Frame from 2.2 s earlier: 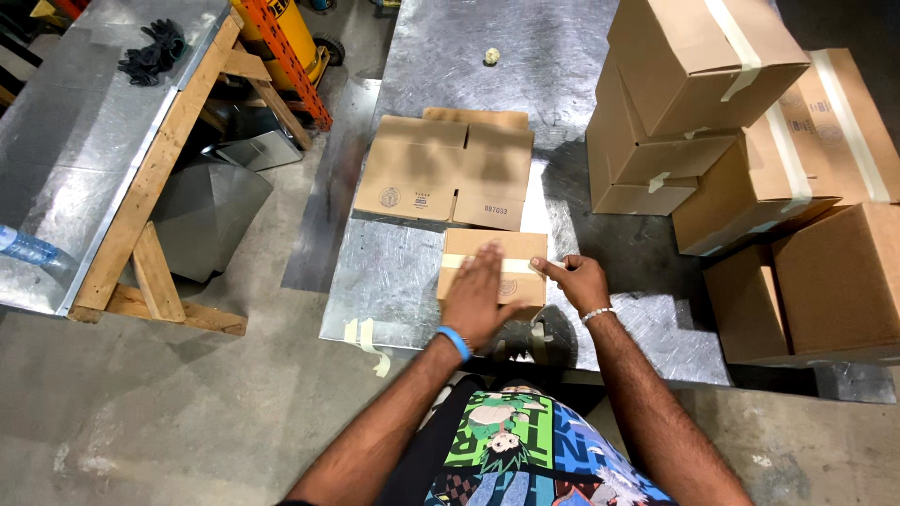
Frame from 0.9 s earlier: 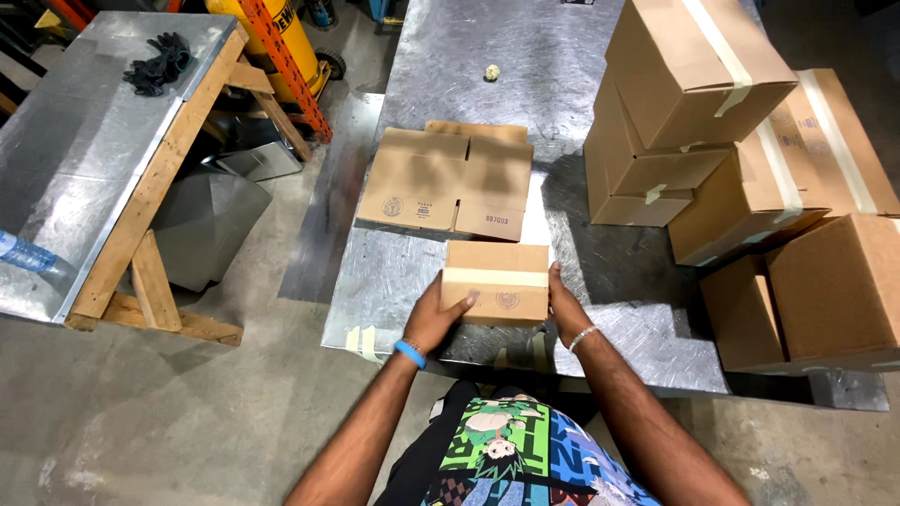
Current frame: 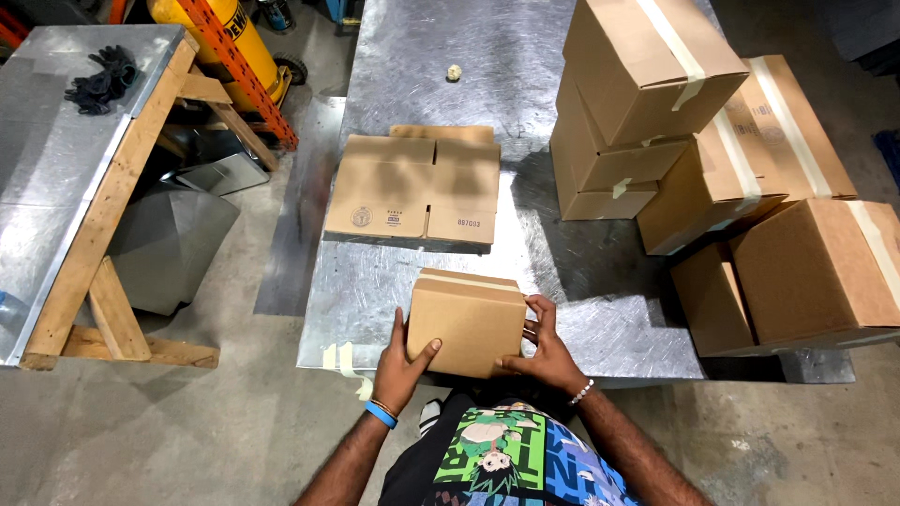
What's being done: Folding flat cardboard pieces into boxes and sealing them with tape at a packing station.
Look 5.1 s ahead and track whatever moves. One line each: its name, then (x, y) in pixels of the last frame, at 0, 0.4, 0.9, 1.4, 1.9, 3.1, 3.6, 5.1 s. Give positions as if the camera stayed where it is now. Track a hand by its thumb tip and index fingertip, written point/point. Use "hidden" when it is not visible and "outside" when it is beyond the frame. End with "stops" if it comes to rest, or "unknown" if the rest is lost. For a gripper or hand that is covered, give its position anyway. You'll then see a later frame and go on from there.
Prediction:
small taped cardboard box: (465, 323) (498, 313) (576, 307) (623, 290) (680, 301) (686, 303) (679, 302) (679, 302)
cardboard box with printed stamp: (413, 190) (413, 190) (413, 190) (413, 190) (413, 190) (418, 190) (425, 192) (435, 262)
left hand: (438, 343)/(400, 309) (456, 345)/(435, 292) (544, 294)/(532, 264) (588, 308)/(561, 265) (638, 349)/(632, 293) (365, 222)/(329, 216) (357, 221)/(342, 211) (386, 251)/(372, 220)
right hand: (499, 367)/(529, 297) (527, 353)/(541, 297) (572, 372)/(615, 309) (594, 354)/(646, 307) (632, 357)/(693, 325) (636, 327)/(639, 289) (580, 299)/(581, 281) (504, 256)/(509, 237)

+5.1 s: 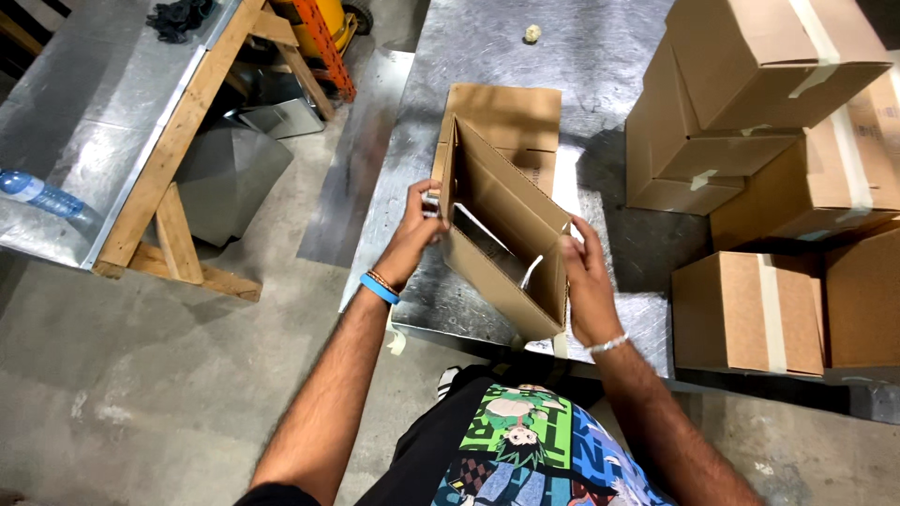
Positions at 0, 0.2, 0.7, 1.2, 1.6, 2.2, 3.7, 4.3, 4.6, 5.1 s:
cardboard box with printed stamp: (503, 232) (495, 232) (502, 253) (463, 255) (438, 253) (443, 279) (467, 315) (403, 281) (388, 245) (375, 219)
left hand: (447, 214)/(436, 180) (429, 190)/(415, 187) (435, 254)/(450, 251) (440, 270)/(439, 243) (438, 253)/(426, 229) (455, 297)/(441, 228) (445, 294)/(443, 230) (322, 314)/(325, 311) (404, 340)/(393, 318) (370, 352)/(371, 351)
right hand: (572, 236)/(577, 218) (551, 230)/(565, 202) (536, 208)/(561, 204) (571, 209)/(572, 193) (520, 263)/(529, 235) (555, 341)/(551, 346) (492, 307)/(498, 312) (454, 223)/(459, 213) (467, 221)/(468, 211) (462, 221)/(460, 212)

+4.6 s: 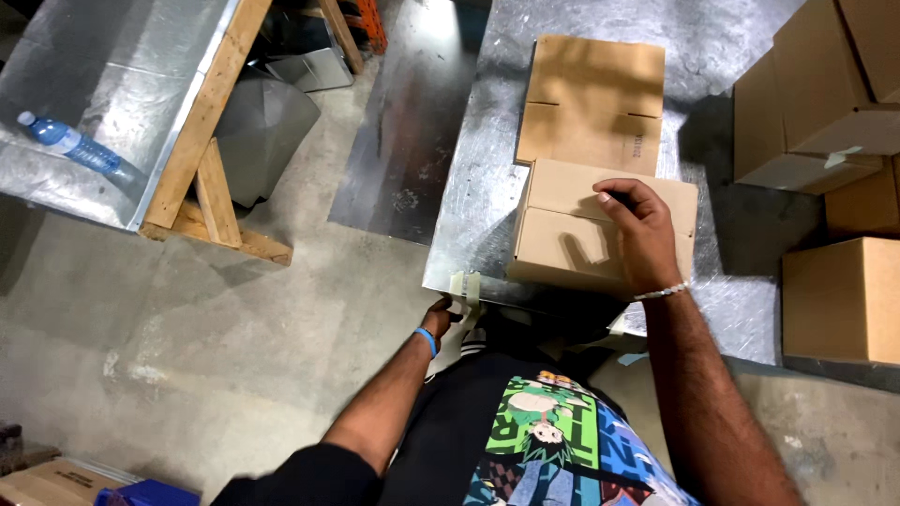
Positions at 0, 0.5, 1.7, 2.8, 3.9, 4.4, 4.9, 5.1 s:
cardboard box with printed stamp: (602, 229) (600, 222) (623, 226) (608, 221) (604, 224) (595, 226) stops
strip of masking tape: (457, 285) (449, 302) (650, 220) (594, 205) (617, 204) (628, 205) stops
left hand: (467, 315)/(452, 291) (435, 327)/(435, 325) (569, 217)/(564, 201) (498, 200)/(491, 201) (547, 223)/(545, 186) stops
right hand: (600, 195)/(599, 184) (598, 196)/(595, 185) (613, 232)/(601, 245) (617, 206)/(621, 217) (621, 201)/(625, 214) (656, 223)/(656, 227) (681, 226)/(681, 250) (678, 228)/(683, 256)

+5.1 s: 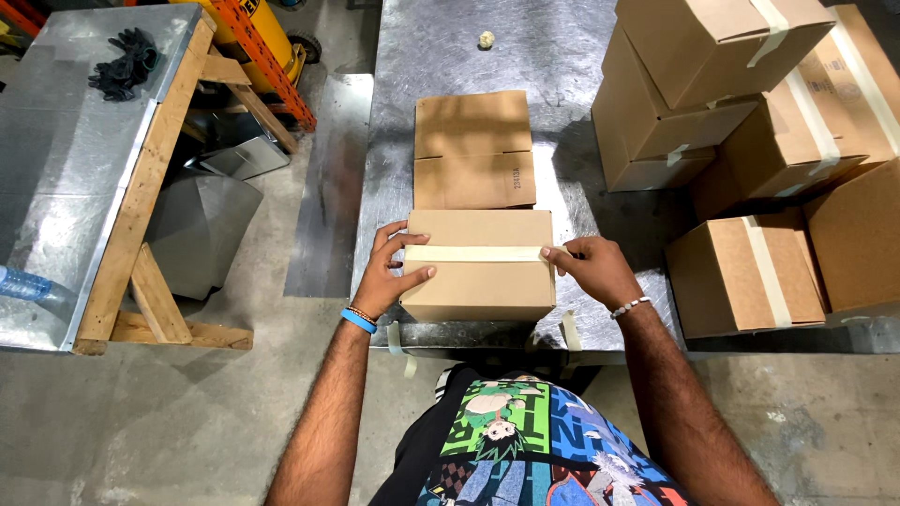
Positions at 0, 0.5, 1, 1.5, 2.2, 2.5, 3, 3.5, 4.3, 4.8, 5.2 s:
cardboard box with printed stamp: (478, 264) (474, 265) (477, 263) (474, 265) (492, 267) (498, 279) (491, 256) (493, 252) (488, 246) (489, 239) (491, 237)
strip of masking tape: (475, 253) (471, 255) (479, 255) (478, 260) (496, 314) hidden hidden hidden hidden hidden hidden
left hand: (435, 273)/(427, 239) (526, 286)/(516, 234) (438, 269)/(411, 231) (436, 272)/(412, 231) (397, 294)/(405, 289) (406, 285)/(414, 255) (464, 291)/(450, 257) (477, 305)/(455, 261) (451, 313)/(449, 252) (454, 255)/(432, 242) (434, 267)/(414, 262)
right hand: (547, 252)/(560, 275) (541, 250)/(552, 272) (539, 247)/(553, 276) (540, 278)/(538, 306) (619, 245)/(566, 261) (630, 264)/(589, 241) (554, 258)/(562, 229) (561, 256)/(563, 213) (540, 212)/(550, 211) (512, 218)/(524, 242) (510, 249)/(514, 223)

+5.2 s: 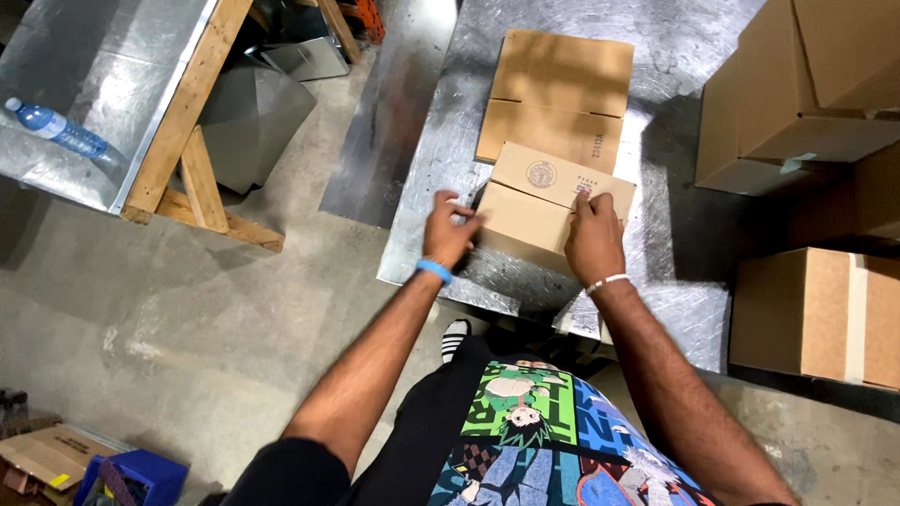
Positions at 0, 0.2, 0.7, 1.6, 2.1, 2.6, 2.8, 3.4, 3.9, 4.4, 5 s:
strip of masking tape: (606, 330) (606, 330) (606, 330) (606, 330) (606, 330) (602, 345) (600, 353) (562, 250) (537, 208) (538, 200) (545, 202)
left hand: (485, 223)/(465, 213) (385, 273)/(384, 274) (429, 328)/(431, 319) (428, 322)/(415, 304) (589, 391)/(593, 384) (580, 396)/(574, 393) (576, 361)/(564, 353) (533, 229)/(541, 213) (477, 186)/(488, 172) (480, 178)/(474, 174) (490, 182)/(480, 180)
right hand: (572, 225)/(583, 197) (556, 223)/(581, 193) (554, 223)/(581, 194) (558, 226)/(574, 192) (562, 231)/(577, 193) (555, 230)/(569, 191) (553, 235)/(565, 194) (571, 222)/(565, 231) (566, 229)/(570, 237) (588, 220)/(601, 228) (601, 226)/(620, 228)

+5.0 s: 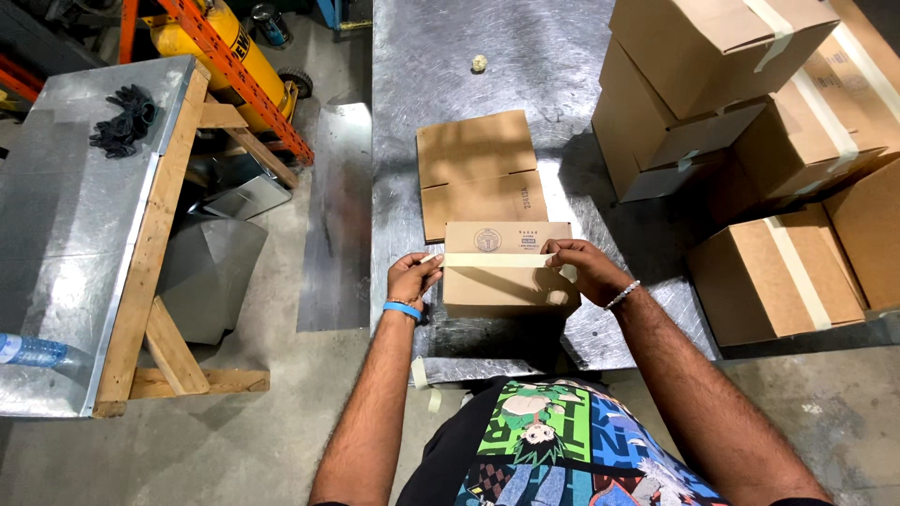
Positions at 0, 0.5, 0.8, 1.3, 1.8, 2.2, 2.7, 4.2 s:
left hand: (443, 257)/(434, 257) (445, 258)/(442, 269) (484, 271)/(471, 231) (486, 287)/(468, 253) (489, 294)/(465, 260) (489, 292)/(465, 260) (510, 275)/(512, 236) (477, 286)/(452, 253)
right hand: (548, 265)/(564, 262) (543, 265)/(559, 263) (542, 265)/(555, 264) (559, 264)/(566, 257) (568, 252)/(571, 247) (566, 255)/(571, 252) (558, 247)/(584, 248) (584, 250)/(564, 277)

